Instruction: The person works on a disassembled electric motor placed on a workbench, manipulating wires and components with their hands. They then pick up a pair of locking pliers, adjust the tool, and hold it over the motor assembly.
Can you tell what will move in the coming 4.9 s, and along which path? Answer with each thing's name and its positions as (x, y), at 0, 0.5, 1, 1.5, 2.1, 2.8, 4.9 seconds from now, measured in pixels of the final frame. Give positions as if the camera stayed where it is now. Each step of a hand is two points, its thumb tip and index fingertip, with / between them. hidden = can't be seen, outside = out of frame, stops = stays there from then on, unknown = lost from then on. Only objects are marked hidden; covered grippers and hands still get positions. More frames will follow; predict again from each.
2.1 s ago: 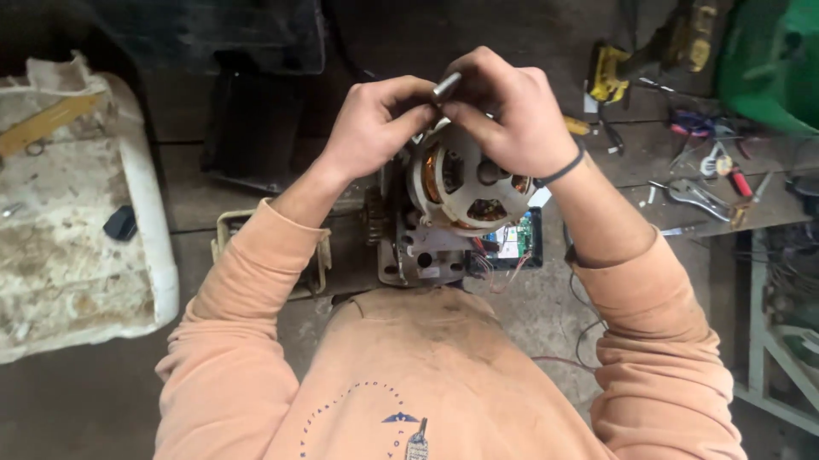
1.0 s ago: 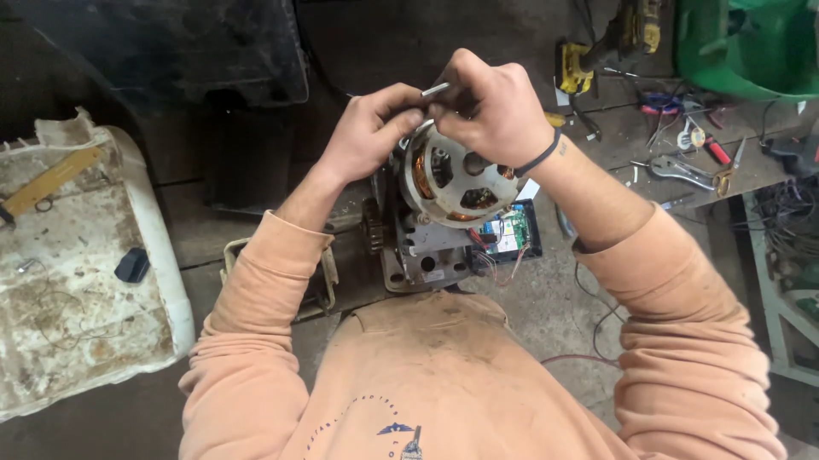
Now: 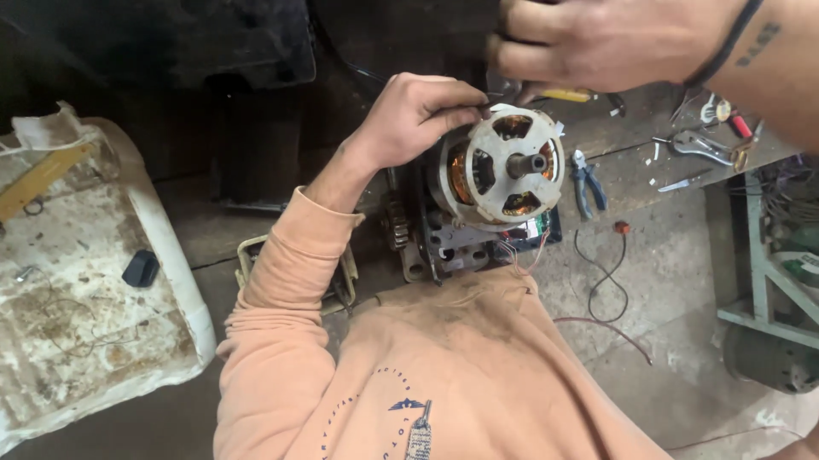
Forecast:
left hand: (476, 116)/(483, 100) (499, 104)/(497, 82) (477, 103)/(476, 94) (464, 130)/(474, 117) (448, 94)/(448, 85) (417, 98)/(420, 96) unknown
right hand: (517, 88)/(519, 30) (517, 101)/(546, 84) (496, 107)/(500, 90) (489, 107)/(500, 71) (480, 85)/(518, 94) (432, 45)/(425, 100) (515, 251)/(517, 244)

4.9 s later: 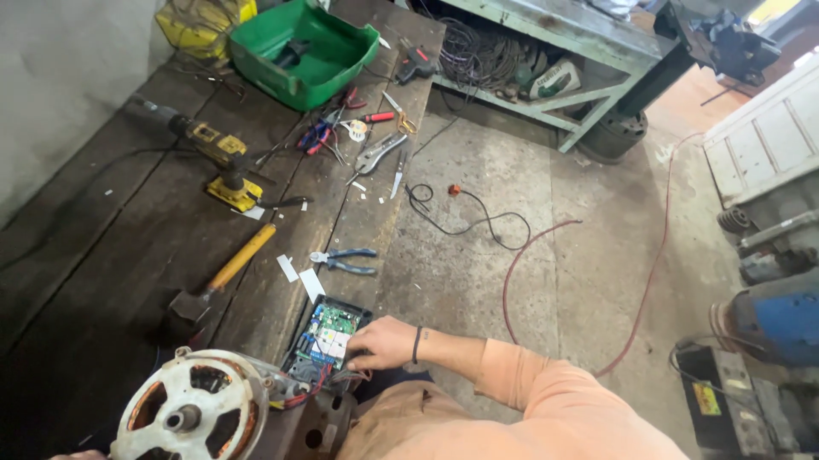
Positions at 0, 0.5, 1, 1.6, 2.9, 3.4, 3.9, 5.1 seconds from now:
metal locking pliers: (376, 153) (376, 153) (376, 153) hidden (385, 145) (383, 167) (399, 179) (411, 178)
small thin metal strip: (351, 180) (351, 180) (351, 180) hidden (355, 164) (345, 175) (361, 193) (388, 180)
right hand: (351, 371)/(353, 359) (348, 377)/(350, 363) (364, 373)/(362, 364) (379, 342)/(379, 336) (415, 178)/(405, 163) (401, 216)/(405, 224) (406, 220)/(409, 223) (430, 206)/(411, 211)

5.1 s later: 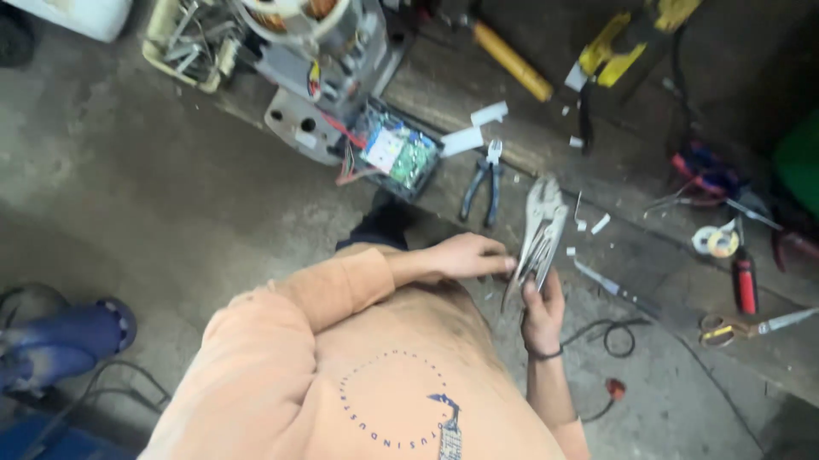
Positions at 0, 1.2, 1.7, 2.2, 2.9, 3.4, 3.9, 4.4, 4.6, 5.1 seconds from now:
metal locking pliers: (540, 234) (515, 227) (518, 215) (482, 185) (452, 159) (438, 42) outside outside outside outside
left hand: (508, 272)/(507, 268) (501, 233)/(503, 223) (502, 221)/(511, 211) (468, 202)/(478, 193) (427, 135)/(438, 122) (338, 90)/(353, 70) outside outside outside outside
right hand: (531, 286)/(539, 260) (495, 253)/(499, 240) (495, 244)/(497, 235) (454, 224)/(464, 211) (465, 225)/(470, 198) (510, 21)/outside outside unknown

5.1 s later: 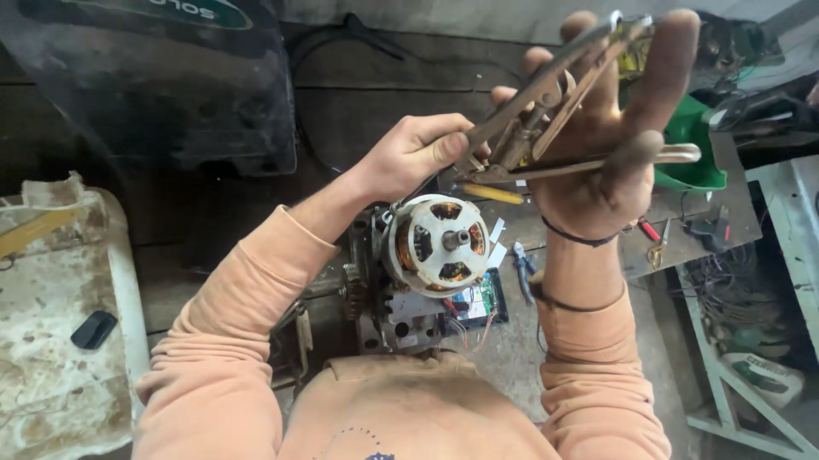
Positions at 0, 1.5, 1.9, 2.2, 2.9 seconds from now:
metal locking pliers: (537, 115) (531, 129) (537, 137) (550, 143) (570, 384)
left hand: (466, 143)/(482, 152) (464, 146)/(485, 154) (474, 147)/(493, 160) (483, 155)/(504, 162) (504, 386)/(514, 376)
right hand: (658, 156)/(689, 35) (499, 140)/(533, 127) (518, 124)/(552, 106) (544, 151)/(556, 128) (608, 399)/(598, 349)

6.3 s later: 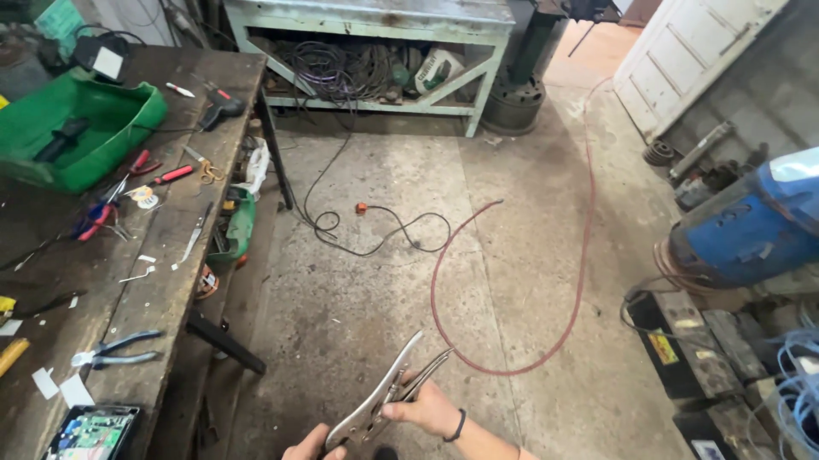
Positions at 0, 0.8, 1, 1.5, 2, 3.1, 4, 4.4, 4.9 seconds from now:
metal locking pliers: (381, 396) (358, 396) (348, 397) outside outside outside outside outside outside
left hand: (340, 445)/(332, 440) outside outside outside outside outside outside outside outside
right hand: (385, 416)/(381, 402) (368, 389)/(357, 377) (359, 382)/(347, 368) outside outside outside outside outside outside

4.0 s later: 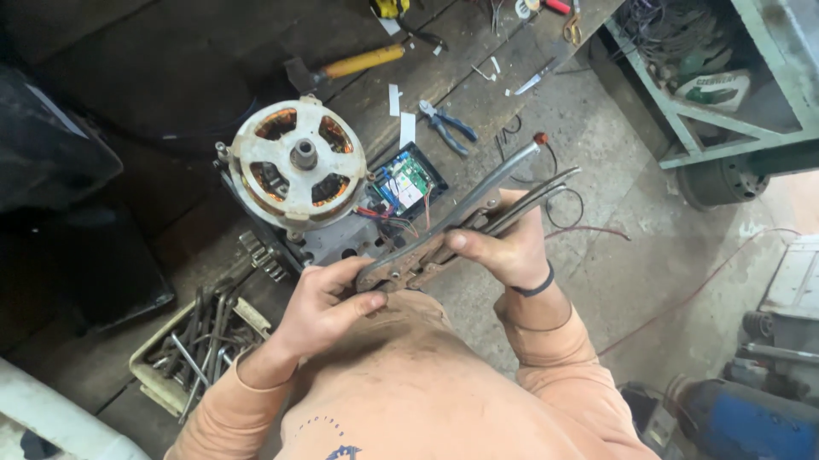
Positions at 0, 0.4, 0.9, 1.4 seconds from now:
right hand: (449, 243)/(449, 217) (521, 211)/(506, 191) (545, 211)/(520, 210) (526, 232)/(542, 181)

